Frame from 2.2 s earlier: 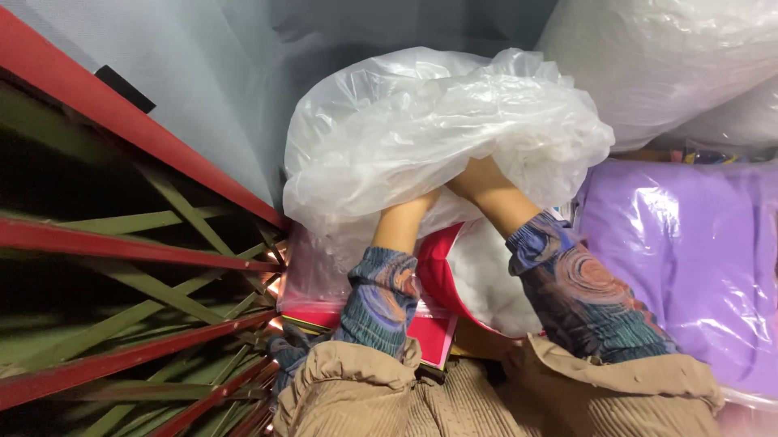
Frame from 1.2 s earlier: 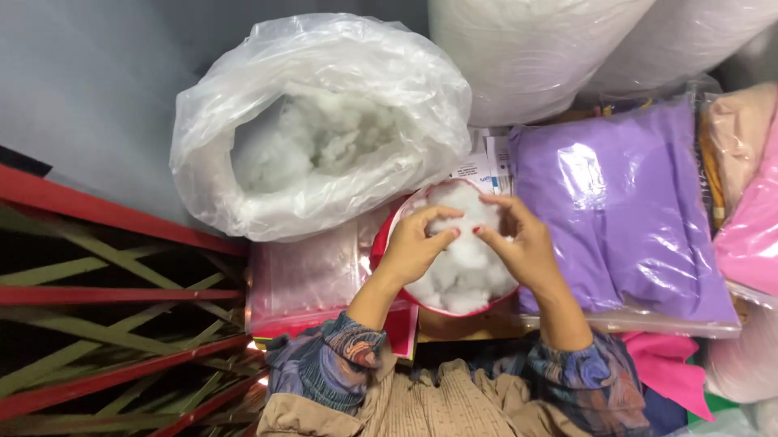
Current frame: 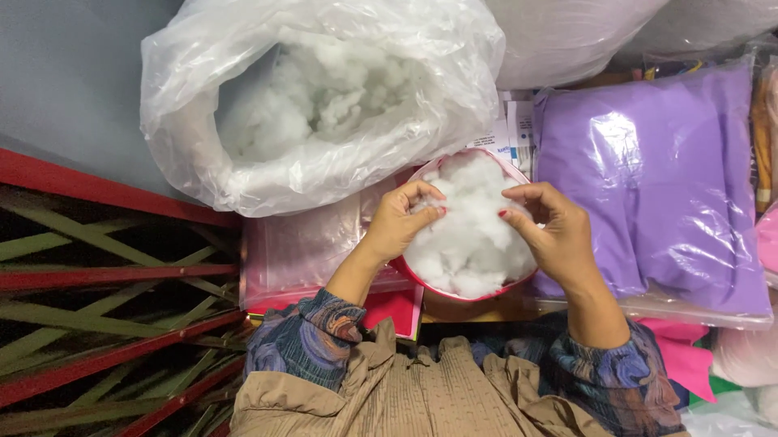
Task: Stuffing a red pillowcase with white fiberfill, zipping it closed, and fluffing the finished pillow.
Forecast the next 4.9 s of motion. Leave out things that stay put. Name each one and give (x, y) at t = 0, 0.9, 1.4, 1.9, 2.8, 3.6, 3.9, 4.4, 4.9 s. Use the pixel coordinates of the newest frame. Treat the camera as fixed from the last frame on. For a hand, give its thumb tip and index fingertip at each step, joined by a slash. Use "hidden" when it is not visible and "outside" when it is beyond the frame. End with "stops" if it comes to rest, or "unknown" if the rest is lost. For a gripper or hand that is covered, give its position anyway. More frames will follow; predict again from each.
red zippered pillowcase: (467, 228) (467, 228) (467, 228) (467, 228) (460, 234) (469, 235) (471, 233) (485, 248) (472, 240)
clump of white fiberfill: (469, 225) (467, 233) (478, 230) (471, 227) (458, 229) (480, 234) (473, 229) (491, 248) (474, 240)
left hand: (441, 212)/(440, 196) (443, 230)/(447, 203) (439, 232)/(443, 196) (450, 237)/(449, 227) (444, 259)/(436, 224) (507, 273)/(504, 208) (492, 276)/(487, 230) (520, 264)/(515, 237) (537, 263)/(543, 235)
right hand: (501, 215)/(508, 193) (491, 232)/(480, 223) (543, 227)/(541, 199) (474, 262)/(466, 235) (465, 239)/(468, 214) (544, 239)/(547, 213) (495, 263)/(506, 219) (536, 257)/(543, 220) (564, 239)/(560, 231)

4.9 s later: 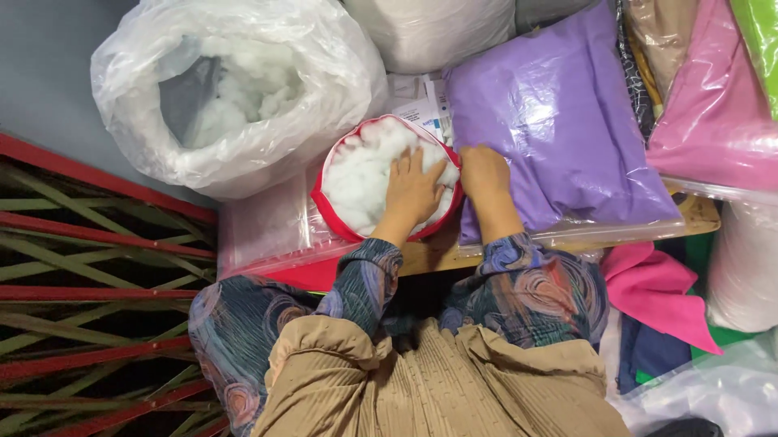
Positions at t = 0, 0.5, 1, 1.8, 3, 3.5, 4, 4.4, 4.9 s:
red zippered pillowcase: (387, 182) (394, 179) (393, 175) (379, 170) (377, 175) (363, 164) (377, 181) stops
clump of white fiberfill: (379, 177) (386, 173) (379, 166) (377, 173) (378, 174) (368, 166) (377, 179) (371, 172) (369, 183)
left hand: (442, 189)/(443, 164) (447, 182)/(448, 162) (446, 178)/(448, 167) (318, 191)/(317, 187) (353, 189)/(354, 184) (353, 173)/(354, 161) (363, 216)/(361, 175) (361, 214)/(360, 179) (353, 186)/(332, 147)
right hand: (471, 167)/(468, 162) (478, 163)/(477, 159) (479, 159)/(480, 153) (354, 194)/(358, 154) (392, 208)/(380, 175) (375, 187)/(364, 151) (403, 214)/(380, 172) (393, 198)/(373, 170) (367, 184)/(365, 136)

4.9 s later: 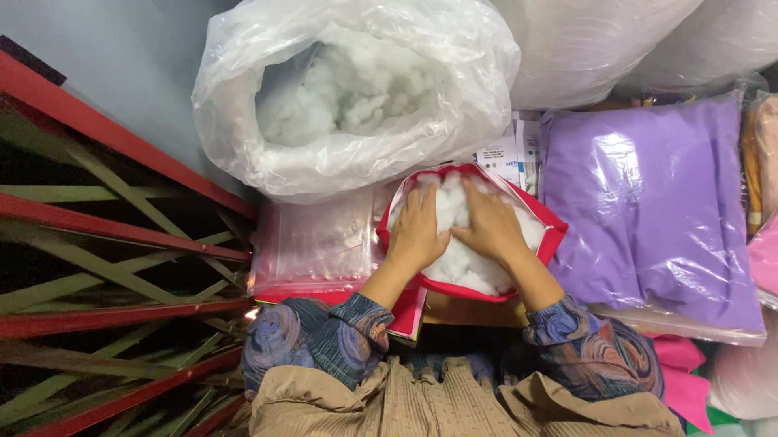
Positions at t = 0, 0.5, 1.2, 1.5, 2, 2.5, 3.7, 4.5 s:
red zippered pillowcase: (468, 233) (469, 241) (470, 231) (476, 234) (485, 229) (477, 239) (477, 230) (470, 225)
clump of white fiberfill: (457, 233) (467, 236) (470, 230) (480, 229) (517, 208) (494, 227) (502, 212) (502, 212)
left hand: (443, 233)/(432, 186) (465, 250)/(460, 196) (453, 269)/(456, 212) (467, 218)/(480, 196) (493, 217)/(502, 192) (503, 269)/(502, 238) (417, 223)/(413, 216) (397, 218)/(401, 212)
right hand: (453, 233)/(464, 181) (477, 265)/(473, 203) (480, 266)/(463, 211) (486, 263)/(475, 222) (530, 251)/(517, 225) (573, 245)/(571, 238) (527, 202)/(527, 185) (524, 199)/(526, 183)

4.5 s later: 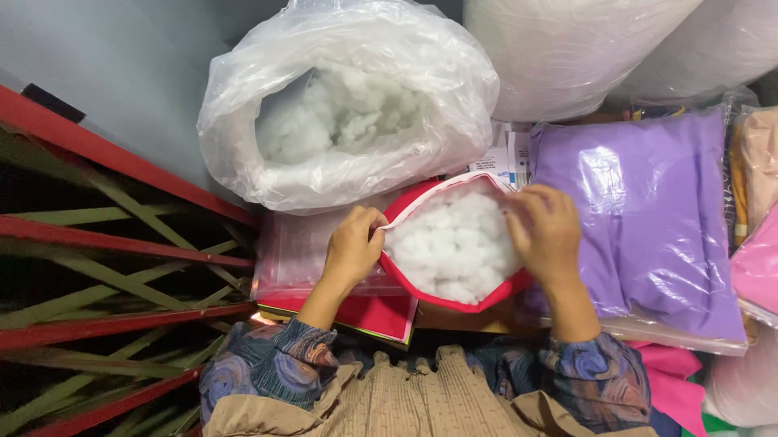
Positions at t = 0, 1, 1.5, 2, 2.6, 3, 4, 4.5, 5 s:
red zippered pillowcase: (452, 243) (475, 236) (472, 235) (476, 230) (477, 241) (480, 261) (485, 256) (486, 274) (475, 260)
clump of white fiberfill: (452, 244) (452, 244) (475, 228) (504, 222) (474, 236) stops
left hand: (380, 236)/(384, 230) (451, 249)/(453, 239) (481, 254)/(487, 234) (520, 234)/(524, 220) (443, 194)/(444, 179) (457, 208)/(457, 204) (462, 256)/(470, 249) (463, 247)/(478, 246) (449, 283)/(450, 270)
right hand: (506, 217)/(507, 202) (558, 239)/(552, 212) (585, 236)/(582, 229) (585, 234)/(580, 224) (499, 289)/(499, 284) (485, 344)/(485, 323) (492, 266)/(492, 255) (508, 245)/(504, 240) (548, 270)/(548, 252)

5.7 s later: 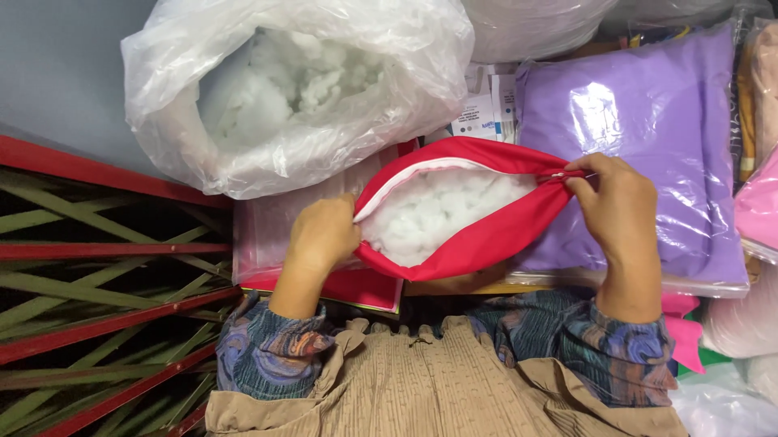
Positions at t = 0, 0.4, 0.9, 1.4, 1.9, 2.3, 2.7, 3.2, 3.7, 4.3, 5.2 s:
red zippered pillowcase: (455, 209) (455, 181) (432, 190) (433, 193) (426, 195) (426, 193) (423, 194) (423, 197) (426, 195) (429, 195) (461, 193)
left hand: (349, 228)/(346, 215) (316, 179)/(318, 171) (497, 225)/(502, 207) (506, 205)/(502, 201) (500, 210)/(499, 198) (510, 215)/(501, 207) (508, 195)/(507, 195) (507, 197)/(504, 199) (496, 197)/(493, 194) (484, 194)/(487, 192) (438, 188)/(437, 191)
right hand: (573, 185)/(573, 170) (604, 165)/(606, 157) (540, 192)/(540, 179) (514, 206)/(514, 197) (515, 200)/(513, 186) (515, 201)/(511, 189) (514, 200)/(511, 188) (511, 204)/(513, 189) (510, 200)/(509, 191) (550, 178)/(551, 173) (611, 161)/(611, 151)

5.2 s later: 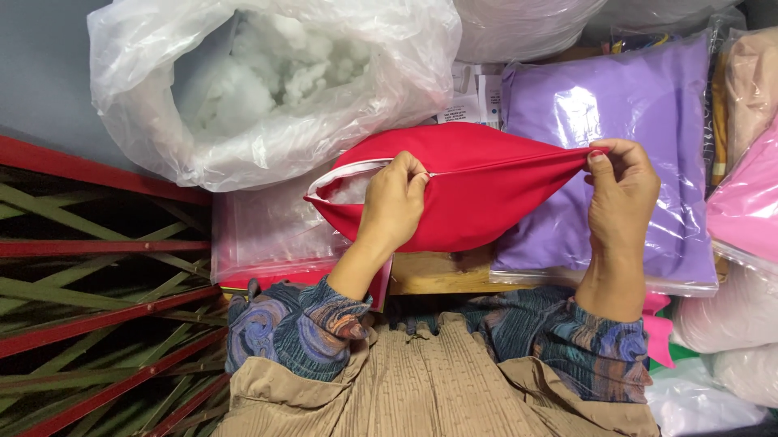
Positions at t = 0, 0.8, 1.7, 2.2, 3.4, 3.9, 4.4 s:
red zippered pillowcase: (444, 186) (445, 191) (453, 178) (451, 173) (475, 181) stops
left hand: (421, 180)/(420, 183) (439, 200)/(439, 199) (398, 176)/(395, 177) (365, 164)/(361, 164) (441, 202)/(444, 196) (454, 203)/(455, 179) (449, 205)/(456, 196)
right hand: (592, 157)/(592, 147) (454, 192)/(456, 181) (492, 167)/(494, 164) (519, 158)/(521, 153) (456, 193)/(459, 174) (458, 191)/(464, 187) (451, 212)/(461, 191)

